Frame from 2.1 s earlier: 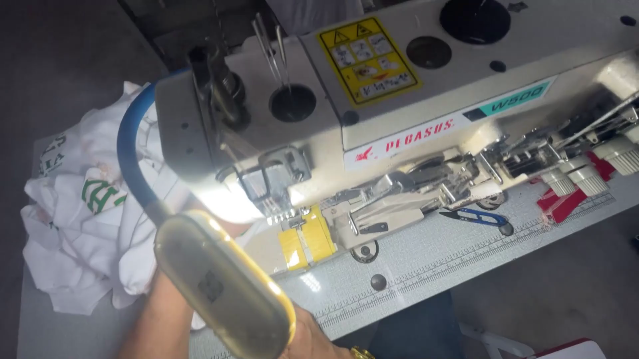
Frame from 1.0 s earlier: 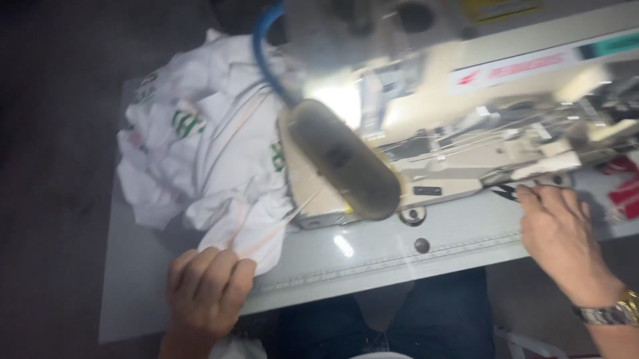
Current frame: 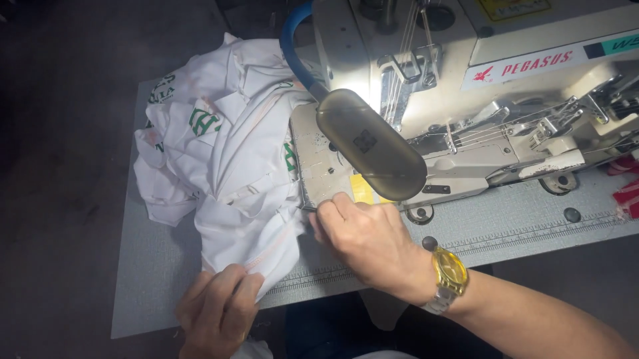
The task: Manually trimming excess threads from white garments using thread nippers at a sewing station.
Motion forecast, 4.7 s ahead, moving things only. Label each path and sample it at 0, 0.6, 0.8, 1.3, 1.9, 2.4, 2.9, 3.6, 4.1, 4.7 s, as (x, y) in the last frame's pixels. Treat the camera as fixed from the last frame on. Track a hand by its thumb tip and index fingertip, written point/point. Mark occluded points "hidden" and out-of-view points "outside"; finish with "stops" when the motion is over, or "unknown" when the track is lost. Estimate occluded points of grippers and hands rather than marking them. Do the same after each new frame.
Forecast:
blue thread nippers: (310, 210) (364, 240) (340, 240) (345, 227) (323, 280) outside (248, 266) (236, 273) (239, 282) (252, 290)
white garment with green print: (250, 239) (267, 270) (263, 275) (260, 280) (274, 271) (287, 303) (272, 320) (273, 320) (275, 325) (287, 328)
left hand: (237, 285)/(256, 279) outside/(285, 321) outside/(280, 332) outside/(270, 342) (227, 281)/(233, 279) (247, 247)/(251, 235) (239, 269)/(252, 263) (236, 277)/(245, 284) (251, 285)/(248, 306) (265, 296)/(266, 316)
right hand: (316, 213)/(337, 223) (366, 246)/(376, 242) (348, 241)/(360, 244) (357, 228)/(369, 235) (307, 291)/(315, 246) outside (252, 259)/(266, 288) (236, 267)/(268, 285) (238, 271)/(276, 288) (254, 286)/(287, 306)

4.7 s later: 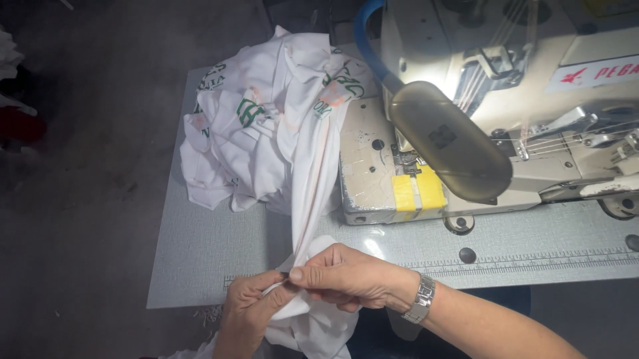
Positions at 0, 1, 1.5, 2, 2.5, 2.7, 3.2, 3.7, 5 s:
blue thread nippers: (288, 276) (417, 316) (420, 300) (423, 285) (427, 269) (456, 252) (439, 240) (453, 242) (452, 281)
white garment with green print: (318, 319) (359, 286) (420, 300) (391, 294) (344, 292) (356, 279) (341, 264) (330, 260) (320, 257)
left hand: (297, 285)/(296, 305) (328, 187)/(277, 156) (282, 64)/(265, 35) (395, 297)/(400, 261) (307, 254)/(304, 249) (283, 210)/(293, 222) (255, 182)/(241, 159) (407, 257)/(410, 256) (404, 251)/(407, 243)
right hand: (290, 273)/(320, 297) (399, 317)/(397, 271) (430, 312)/(432, 277) unknown

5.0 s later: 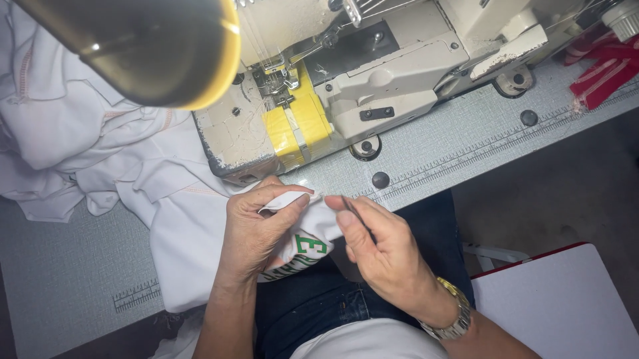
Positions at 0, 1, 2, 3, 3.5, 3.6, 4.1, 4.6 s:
blue thread nippers: (357, 217) (361, 189) (342, 214) (339, 214) (340, 216) (339, 215) (342, 212) (362, 214)
right hand: (339, 219)/(324, 202) (347, 198)/(339, 195) (324, 205)/(313, 203) (319, 213)/(316, 205) (317, 215)/(314, 202) (318, 212)/(313, 200) (324, 205)/(313, 199) (337, 211)/(331, 199)

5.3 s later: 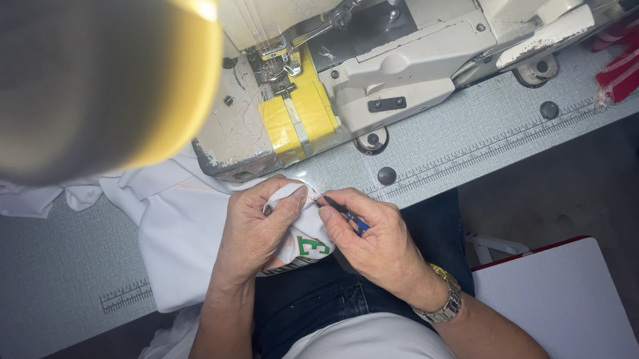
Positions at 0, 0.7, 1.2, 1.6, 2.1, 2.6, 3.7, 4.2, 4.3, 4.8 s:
blue thread nippers: (347, 215) (348, 220) (343, 213) (343, 216) (347, 216) (371, 199) (398, 235) (374, 255) (392, 233) (369, 257)
white garment with green print: (196, 237) (195, 239) (195, 240) (193, 237) (195, 238) (194, 243) (348, 284) (330, 270) (335, 268) (331, 273)
left hand: (302, 194)/(309, 197) (298, 189)/(308, 197) (304, 194)/(314, 199) (300, 193)/(312, 197) (297, 194)/(310, 209) (301, 196)/(311, 215) (303, 245)/(310, 240) (313, 249)/(321, 243) (307, 248)/(318, 244) (319, 258)/(328, 248)
right hand: (324, 214)/(319, 205) (327, 215)/(321, 219) (322, 206)/(320, 218) (321, 213)/(321, 224) (325, 215)/(326, 226) (343, 198)/(338, 196) (349, 241)/(347, 239) (340, 238)/(342, 246) (350, 228)/(351, 236) (336, 255)/(343, 262)

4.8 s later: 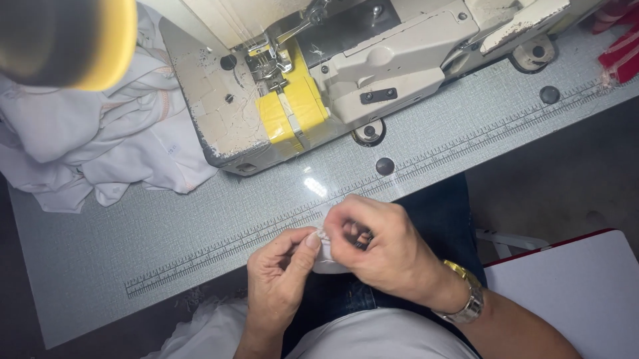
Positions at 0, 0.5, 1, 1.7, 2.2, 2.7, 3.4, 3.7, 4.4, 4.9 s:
blue thread nippers: (359, 237) (391, 207) (354, 256) (353, 251) (393, 210) (356, 241) (366, 214) (365, 220) (348, 252) (348, 252)
white garment with green print: (326, 254) (334, 246) (323, 225) (325, 226) (331, 237) (324, 244) (327, 232) (321, 227) (320, 225) (326, 224)
left hand: (315, 242)/(325, 233) (311, 241)/(320, 230) (307, 242)/(312, 227) (314, 248)/(315, 231) (317, 254)/(322, 241) (318, 245)/(321, 241) (312, 239)/(324, 236) (300, 236)/(311, 229) (306, 241)/(306, 230) (319, 247)/(319, 240)
right hand: (329, 236)/(334, 242) (346, 212)/(349, 219) (333, 256)/(322, 235) (333, 248)/(324, 237) (375, 215)/(372, 211) (327, 242)/(331, 240) (343, 224)/(345, 232) (348, 231)/(348, 220) (326, 253)/(319, 236) (329, 250)/(328, 245)

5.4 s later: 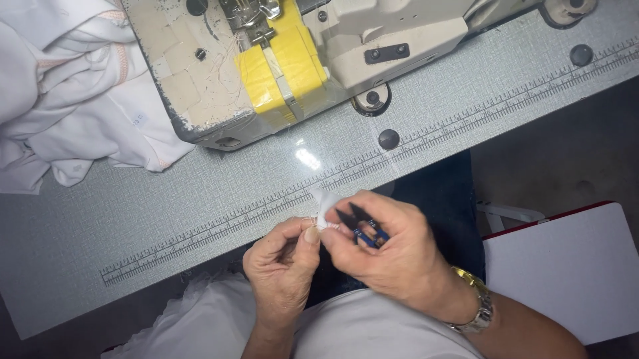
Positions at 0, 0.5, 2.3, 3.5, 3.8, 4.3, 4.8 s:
blue thread nippers: (364, 227) (369, 204) hidden (324, 266) (335, 216) (416, 113) (441, 117)
white garment with green print: (326, 211) (328, 220) (248, 272) (275, 247) (276, 250) (282, 251) (290, 269)
left hand: (314, 233)/(313, 223) (315, 228)/(319, 221) (177, 274)/(188, 263) (257, 257)/(249, 245) (255, 263)/(248, 259) (244, 253)/(242, 243) (273, 251)/(268, 246)
right hand: (329, 226)/(333, 222) (336, 210)/(339, 223) (536, 138)/(553, 169) (301, 269)/(288, 248) (342, 230)/(337, 214) (394, 122)/(405, 93) (297, 240)/(299, 253)

